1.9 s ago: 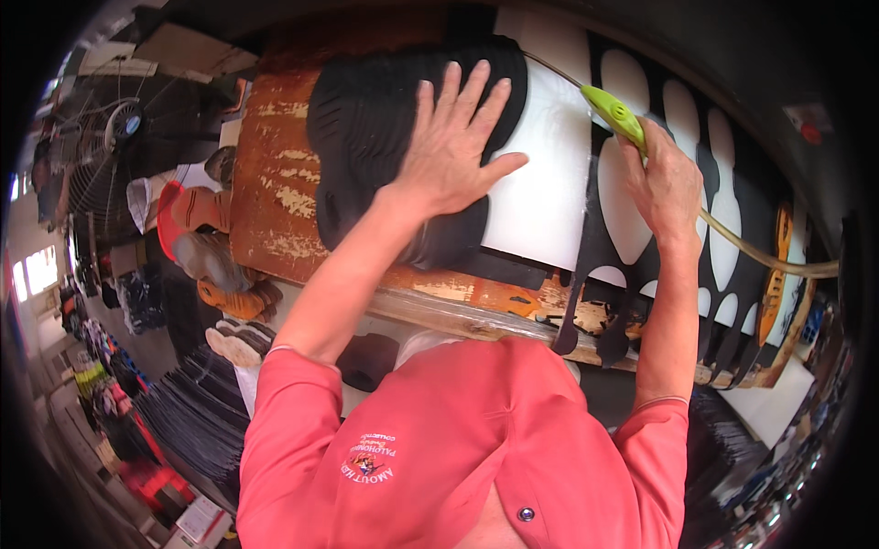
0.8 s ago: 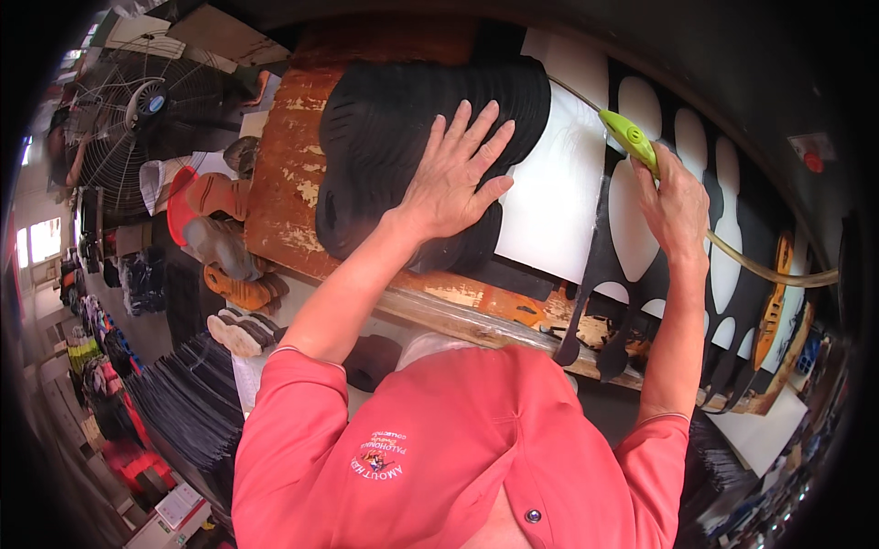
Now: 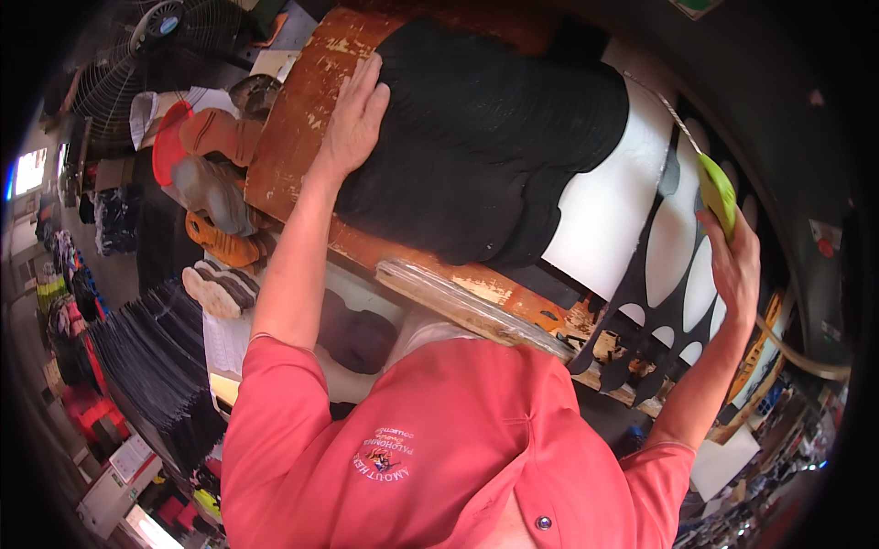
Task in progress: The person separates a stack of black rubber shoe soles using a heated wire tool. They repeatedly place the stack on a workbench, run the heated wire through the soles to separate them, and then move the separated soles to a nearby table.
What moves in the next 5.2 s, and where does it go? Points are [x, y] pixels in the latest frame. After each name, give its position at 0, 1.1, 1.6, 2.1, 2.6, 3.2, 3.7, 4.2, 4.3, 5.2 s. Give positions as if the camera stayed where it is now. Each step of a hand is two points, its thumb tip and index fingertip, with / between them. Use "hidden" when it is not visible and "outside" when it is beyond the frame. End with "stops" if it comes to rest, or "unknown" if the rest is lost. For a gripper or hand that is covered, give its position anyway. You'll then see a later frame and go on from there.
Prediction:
green air gun with metal nozzle and hose: [717, 192] [597, 131] [630, 176] [607, 206] [617, 209] [650, 187] [654, 198] [636, 229] [628, 228] [670, 234]
left hand: [382, 89]/[375, 56] [352, 80]/[358, 54] [395, 99]/[371, 54] stops
right hand: [707, 216]/[708, 204] [590, 161]/[608, 150] [619, 196]/[633, 190] [613, 218]/[626, 204] [620, 225]/[630, 206] [642, 214]/[652, 199] [648, 219]/[658, 203] [634, 243]/[644, 229] [630, 243]/[640, 232] [662, 250]/[673, 236]

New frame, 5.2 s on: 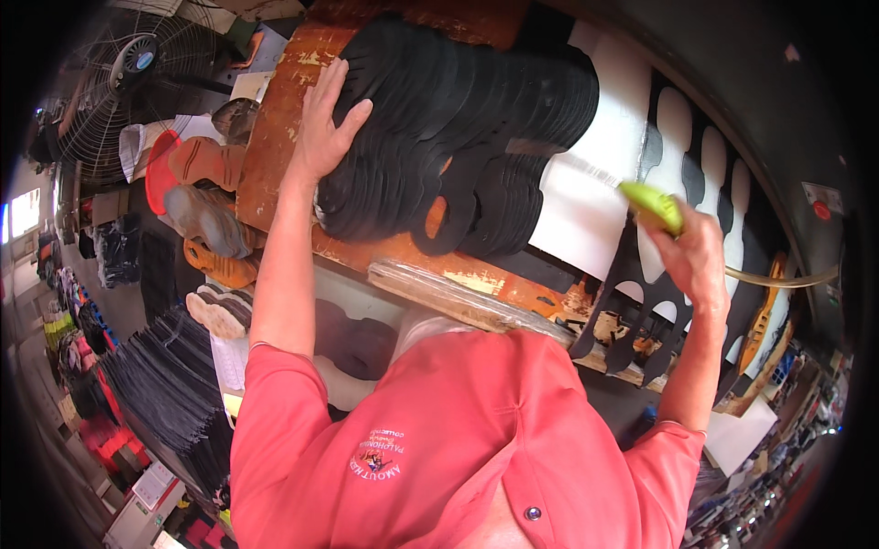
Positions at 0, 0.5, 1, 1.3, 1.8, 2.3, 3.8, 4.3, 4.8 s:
stack of black rubber soles: [448, 135] [446, 138] [448, 124] [451, 129] [453, 128] hidden [435, 128] [414, 126] [392, 122]
green air gun with metal nozzle and hose: [652, 205] [680, 201] [628, 224] [664, 164] [687, 202] [655, 206] [658, 205] [580, 142] [529, 110]
right hand: [645, 221]/[656, 207] [661, 222]/[670, 209] [626, 249]/[635, 235] [659, 180]/[671, 170] [683, 213]/[690, 197] [655, 222]/[661, 205] [642, 233]/[649, 220] [586, 156]/[595, 141] [534, 138]/[543, 124]

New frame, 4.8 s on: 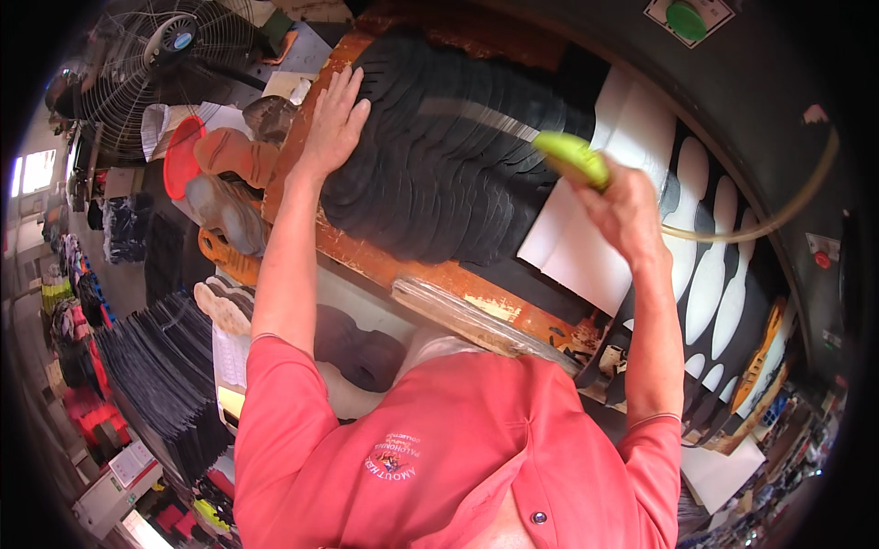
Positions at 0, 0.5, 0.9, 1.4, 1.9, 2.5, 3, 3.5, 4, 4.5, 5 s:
stack of black rubber soles: [439, 148] [435, 148] [445, 149] [452, 151] [456, 152] [460, 153] [463, 153] [452, 153] [455, 149] [428, 143] [384, 146]
green air gun with metal nozzle and hose: [573, 158] [595, 173] [606, 208] [629, 213] [665, 209] [668, 242] [674, 242] [658, 251] [673, 239] [554, 235] [469, 146]
left hand: [365, 102]/[356, 68] [369, 109]/[356, 75] [376, 117]/[356, 79] [381, 116]/[358, 77] unknown
right hand: [574, 184]/[583, 172] [589, 204]/[595, 188] [612, 219]/[620, 204] [629, 231]/[633, 212] [657, 233]/[662, 215] [666, 255]/[673, 236] [678, 254]/[687, 243] [658, 268]/[668, 256] [676, 246]/[688, 245] [567, 251]/[578, 238] [484, 160]/[492, 137]

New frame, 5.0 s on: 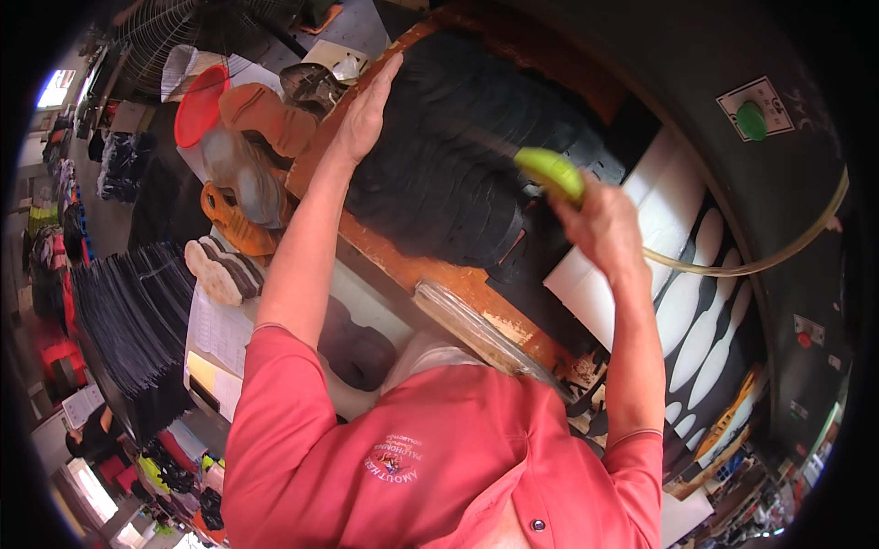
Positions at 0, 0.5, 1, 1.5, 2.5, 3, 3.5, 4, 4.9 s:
stack of black rubber soles: [460, 148] [449, 158] [461, 164] [478, 177] [450, 153] [385, 201] [381, 198] [467, 169] [439, 181]
green air gun with metal nozzle and hose: [552, 173] [556, 179] [589, 290] [626, 333] [564, 142] [563, 172] [680, 236] [686, 268] [574, 312]
left hand: [381, 75]/[398, 57] [363, 77]/[380, 57] [418, 114]/[406, 71] [422, 134]/[413, 91] [388, 137]/[381, 97] [315, 164]/[308, 122] [309, 169]/[304, 132] [381, 139]/[378, 107] [356, 144]/[355, 115]
right hand: [564, 189]/[574, 170] [550, 205]/[556, 186] [580, 301]/[589, 288] [615, 351]/[627, 341] [561, 183]/[577, 171] [526, 242]/[540, 215] [659, 306]/[680, 283] [670, 311]/[685, 305] [548, 354]/[565, 343]

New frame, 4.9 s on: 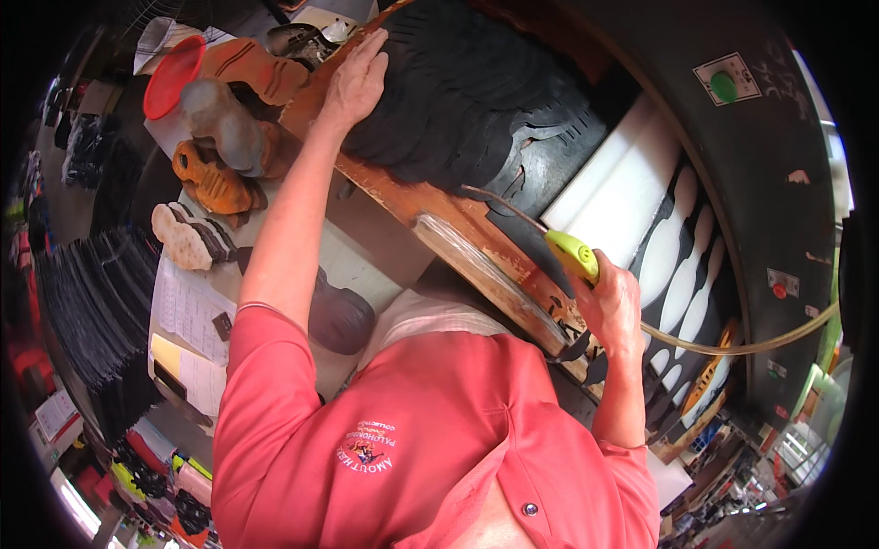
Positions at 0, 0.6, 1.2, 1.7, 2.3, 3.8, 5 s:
stack of black rubber soles: [460, 103] [471, 91] [504, 94] [510, 87] [573, 94] [582, 94] [614, 118]
green air gun with metal nozzle and hose: [574, 255] [642, 222] [703, 165] stops
left hand: [383, 55]/[383, 32] [396, 49]/[378, 20] [437, 54]/[416, 23] [467, 58]/[431, 45] [546, 63]/[516, 71] [575, 88]/[543, 66] [622, 104]/[602, 99]
right hand: [572, 274]/[588, 264] [628, 227]/[644, 219] [644, 151]/[651, 133] [576, 125]/[567, 128] [611, 119]/[586, 118] [584, 145]/[567, 125] [641, 146]/[615, 140]

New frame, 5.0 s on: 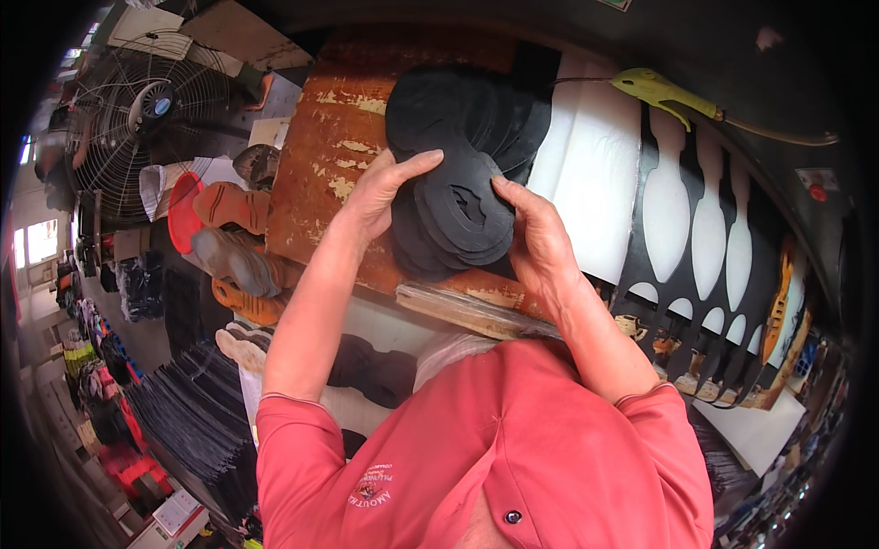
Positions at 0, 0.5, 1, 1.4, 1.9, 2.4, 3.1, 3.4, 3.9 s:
stack of black rubber soles: [456, 165] [432, 142] [404, 165] [392, 161] [389, 186] [389, 189] [371, 209] [358, 211] [368, 217]
left hand: [444, 153]/[448, 140] [443, 180]/[414, 119] [396, 214]/[351, 126] [405, 202]/[357, 133] [418, 225]/[364, 144] [429, 219]/[386, 144] [419, 229]/[365, 150] [414, 229]/[359, 152] [391, 244]/[351, 168]
right hand: [498, 177]/[476, 182] [450, 217]/[445, 185] [407, 261]/[424, 221] [433, 233]/[436, 219] [455, 91]/[456, 75] [441, 169]/[436, 101] [443, 175]/[447, 103] [413, 204]/[417, 115] [467, 193]/[455, 123]

